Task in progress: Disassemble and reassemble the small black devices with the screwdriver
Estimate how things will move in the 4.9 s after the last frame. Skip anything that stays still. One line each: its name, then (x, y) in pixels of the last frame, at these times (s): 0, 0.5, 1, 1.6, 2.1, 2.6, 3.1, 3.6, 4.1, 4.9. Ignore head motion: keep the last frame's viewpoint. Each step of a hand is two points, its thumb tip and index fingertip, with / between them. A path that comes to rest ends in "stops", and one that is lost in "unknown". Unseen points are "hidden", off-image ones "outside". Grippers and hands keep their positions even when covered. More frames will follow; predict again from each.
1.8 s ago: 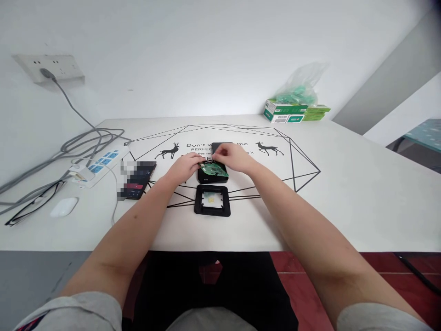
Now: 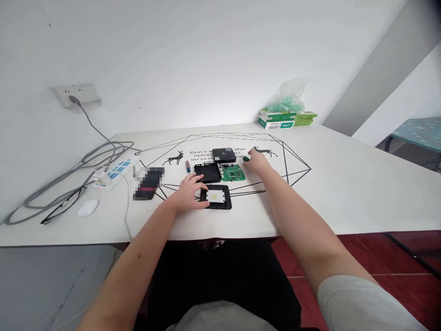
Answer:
green and black screwdriver: (247, 159) (212, 161) (209, 164) (208, 164) (208, 165) (209, 165) (210, 164) (208, 165) (211, 166) (212, 165)
left hand: (208, 206)/(207, 191) (212, 204)/(207, 193) (212, 205)/(208, 192) (211, 206)/(207, 192) (212, 205)/(207, 192) (211, 206)/(207, 192) (211, 206)/(206, 191) (211, 207)/(209, 189) (212, 206)/(209, 186) (208, 192)/(206, 187)
right hand: (246, 163)/(249, 154) (204, 160)/(207, 146) (204, 165)/(204, 150) (203, 165)/(203, 149) (202, 167)/(202, 151) (202, 166)/(203, 150) (201, 167)/(205, 150) (208, 159)/(203, 153) (218, 154)/(207, 154) (215, 158)/(207, 152)

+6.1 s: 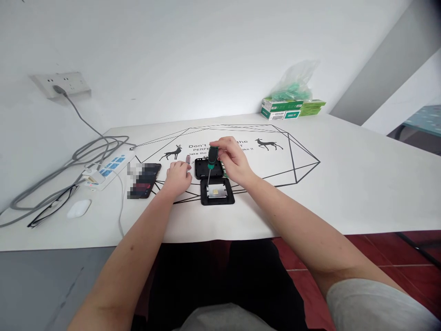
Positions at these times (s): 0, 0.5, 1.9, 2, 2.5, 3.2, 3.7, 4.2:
green and black screwdriver: (212, 160) (216, 160) (213, 157) (213, 156) (217, 155) (211, 164) (212, 168) (210, 170)
left hand: (189, 174)/(192, 171) (194, 171)/(198, 171) (207, 183)/(204, 186) (206, 180)/(204, 183) (183, 166)/(189, 159) (199, 181)/(205, 174) (189, 174)/(191, 165) (180, 173)/(187, 164)
right hand: (219, 149)/(209, 148) (213, 155)/(214, 145) (210, 159)/(208, 142) (209, 158)/(210, 139) (212, 154)/(217, 136) (205, 166)/(205, 149) (206, 169)/(205, 154) (213, 161)/(203, 156)

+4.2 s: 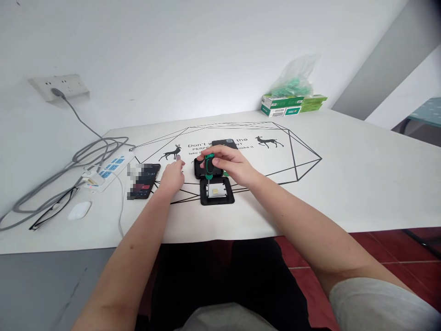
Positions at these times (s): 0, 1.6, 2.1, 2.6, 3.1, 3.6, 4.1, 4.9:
green and black screwdriver: (209, 169) (211, 167) (200, 174) (209, 168) (208, 167) (211, 165) stops
left hand: (180, 173)/(186, 164) (203, 182)/(207, 174) unknown
right hand: (211, 161)/(201, 156) (208, 164)/(208, 154) (203, 170)/(186, 164) (208, 165)/(202, 152) (213, 158)/(207, 157) (206, 164)/(211, 152) (208, 161)/(208, 147) (213, 158)/(206, 148)

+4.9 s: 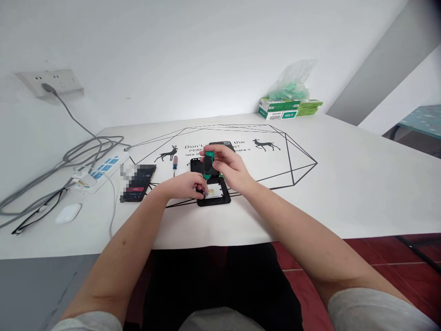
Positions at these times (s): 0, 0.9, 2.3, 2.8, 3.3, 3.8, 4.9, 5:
green and black screwdriver: (208, 167) (216, 160) (221, 158) stops
left hand: (201, 197)/(206, 197) (203, 198)/(205, 199) (199, 184)/(197, 186) (185, 165)/(186, 165) (208, 182)/(204, 168) (211, 184)/(204, 171) stops
right hand: (209, 162)/(203, 150) (212, 156)/(210, 139) (214, 158)/(213, 146) (209, 160)/(210, 149) (215, 155)/(213, 153) (223, 155)/(217, 154) (222, 148)/(217, 148) (223, 147)/(217, 149)

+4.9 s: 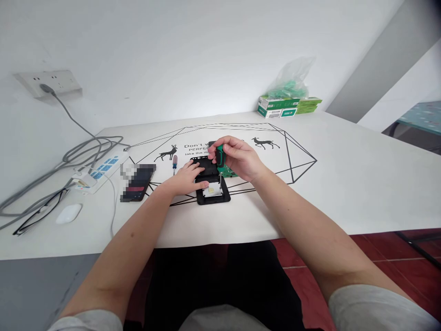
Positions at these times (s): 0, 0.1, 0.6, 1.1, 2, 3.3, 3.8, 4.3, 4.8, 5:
green and black screwdriver: (220, 160) (220, 160) (223, 161) (222, 158) (223, 158) (222, 157) (222, 157) (222, 156) (224, 152) (222, 151)
right hand: (222, 146)/(217, 146) (222, 145)/(216, 147) (219, 151)/(221, 147) (224, 140)/(216, 145) (216, 151)/(217, 145) (223, 143)/(218, 144) (223, 143)/(217, 144) (221, 146)/(220, 142) (219, 145)/(225, 134) (220, 142)/(226, 133)

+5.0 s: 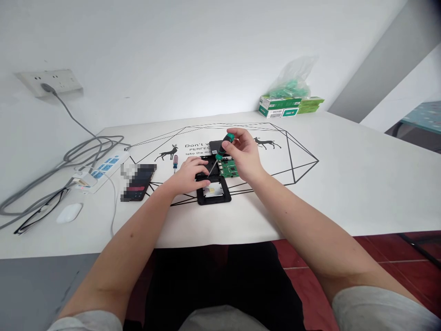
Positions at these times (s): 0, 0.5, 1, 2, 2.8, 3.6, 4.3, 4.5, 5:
green circuit board: (231, 168) (231, 168) (231, 168) (231, 168) (231, 168) (227, 167) (227, 160) (226, 158) (202, 162)
green and black screwdriver: (223, 151) (229, 148) (246, 145) (248, 163) stops
silver metal plate with yellow pad: (213, 189) (213, 189) (213, 189) (213, 187) (233, 181) (236, 186) stops
left hand: (209, 182)/(209, 177) (191, 165)/(194, 166) (185, 163)/(189, 162) (188, 167)/(192, 162) stops
right hand: (221, 142)/(228, 133) (227, 140)/(233, 132) (239, 137)/(239, 131) (214, 199)/(207, 189) (241, 190)/(229, 181) (237, 177)/(234, 178) (233, 163)/(233, 165) (232, 156)/(233, 157) (211, 166)/(212, 167)

